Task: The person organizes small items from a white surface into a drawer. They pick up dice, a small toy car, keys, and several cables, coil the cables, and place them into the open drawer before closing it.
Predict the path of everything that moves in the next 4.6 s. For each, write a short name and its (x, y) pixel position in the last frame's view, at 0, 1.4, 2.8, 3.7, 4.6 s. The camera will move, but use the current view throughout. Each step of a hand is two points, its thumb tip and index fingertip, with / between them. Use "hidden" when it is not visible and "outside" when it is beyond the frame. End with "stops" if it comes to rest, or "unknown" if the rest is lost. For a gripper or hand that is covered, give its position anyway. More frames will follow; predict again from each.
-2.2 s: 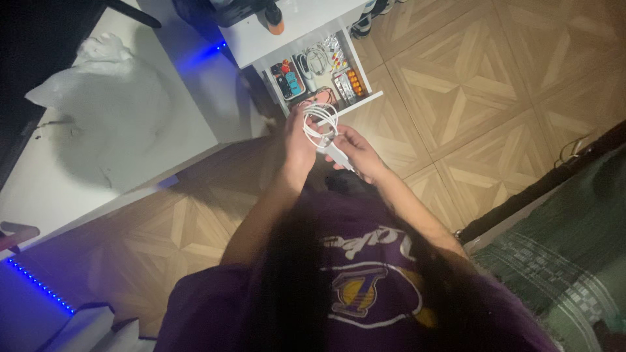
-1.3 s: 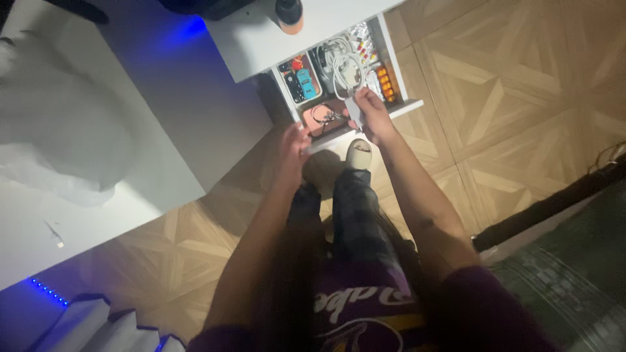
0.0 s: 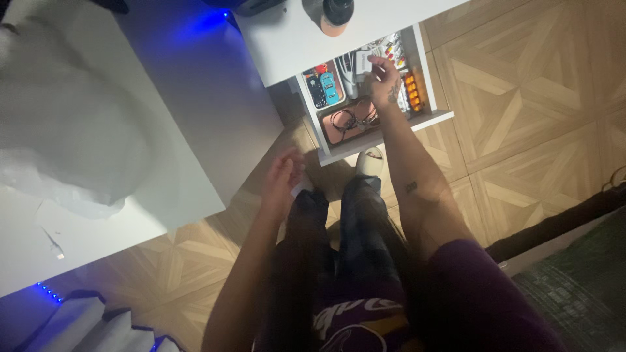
white charger with long coiled cable: (361, 65) (341, 64) stops
left hand: (289, 162)/(295, 152) (179, 259)/(184, 236) (60, 208)/(39, 207) outside outside
right hand: (369, 75)/(371, 61) (303, 214)/(301, 201) (272, 224)/(268, 214) (248, 266)/(239, 252) outside

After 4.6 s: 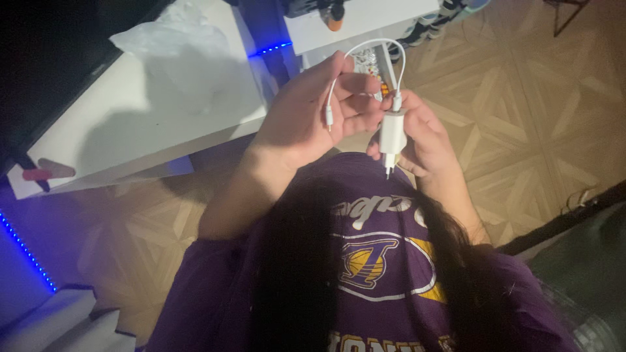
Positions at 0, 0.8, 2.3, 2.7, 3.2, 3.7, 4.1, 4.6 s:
white charger with short cable: (392, 134) (436, 138) (493, 142) (519, 125) (568, 106) (623, 70) (623, 36) outside
left hand: (331, 55)/(353, 73) (382, 45)/(396, 65) (392, 73)/(391, 86) (441, 122)/(432, 128) (548, 102)/(532, 110) (595, 64)/(583, 72) (584, 41)/(578, 53) outside
right hand: (414, 111)/(387, 102) (437, 151)/(434, 103) (476, 147)/(544, 134) (512, 138)/(563, 126) (559, 119)/(582, 105) (618, 80)/outside (614, 59)/(623, 45) (581, 28)/(577, 24)

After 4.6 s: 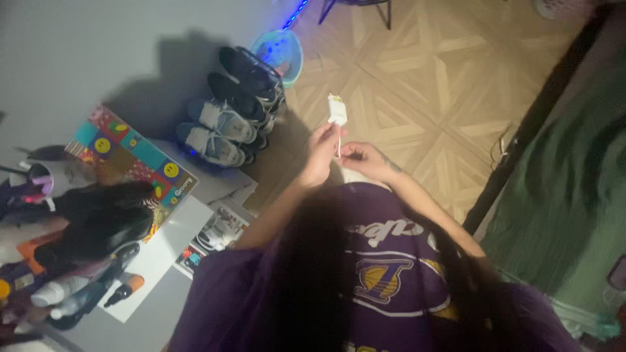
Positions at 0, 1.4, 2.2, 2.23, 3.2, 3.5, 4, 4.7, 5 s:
left hand: (337, 123)/(342, 121) (265, 158)/(262, 151) (272, 142)/(266, 133) (274, 141)/(267, 131) (270, 243)/(265, 233) (258, 266)/(253, 256) (239, 286)/(234, 278) (120, 276)/(120, 265) (103, 260)/(111, 252)
right hand: (340, 161)/(336, 154) (262, 43)/(257, 37) (282, 65)/(278, 60) (287, 68)/(282, 63) (274, 189)/(266, 187) (259, 210)/(250, 209) (226, 225)/(217, 224) (145, 223)/(137, 217) (137, 220)/(130, 216)

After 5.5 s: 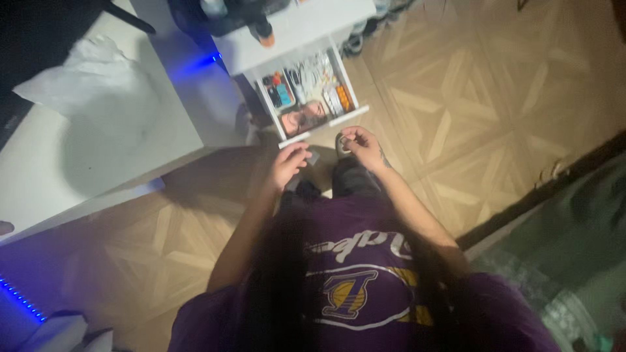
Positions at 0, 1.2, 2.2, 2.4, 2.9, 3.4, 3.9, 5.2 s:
white drawer: (308, 95) (313, 97) (307, 80) (307, 80) (302, 79) stops
left hand: (303, 154)/(307, 148) (310, 156)/(304, 144) (295, 115)/(285, 98) (293, 112)/(283, 94) (291, 105)/(283, 91) (303, 144)/(301, 135) (304, 171)/(304, 163) (302, 177)/(303, 163)
right hand: (345, 143)/(343, 134) (331, 134)/(338, 126) (316, 98)/(327, 86) (315, 95)/(326, 82) (314, 90)/(325, 74) (332, 136)/(334, 120) (352, 160)/(350, 149) (373, 165)/(375, 146)

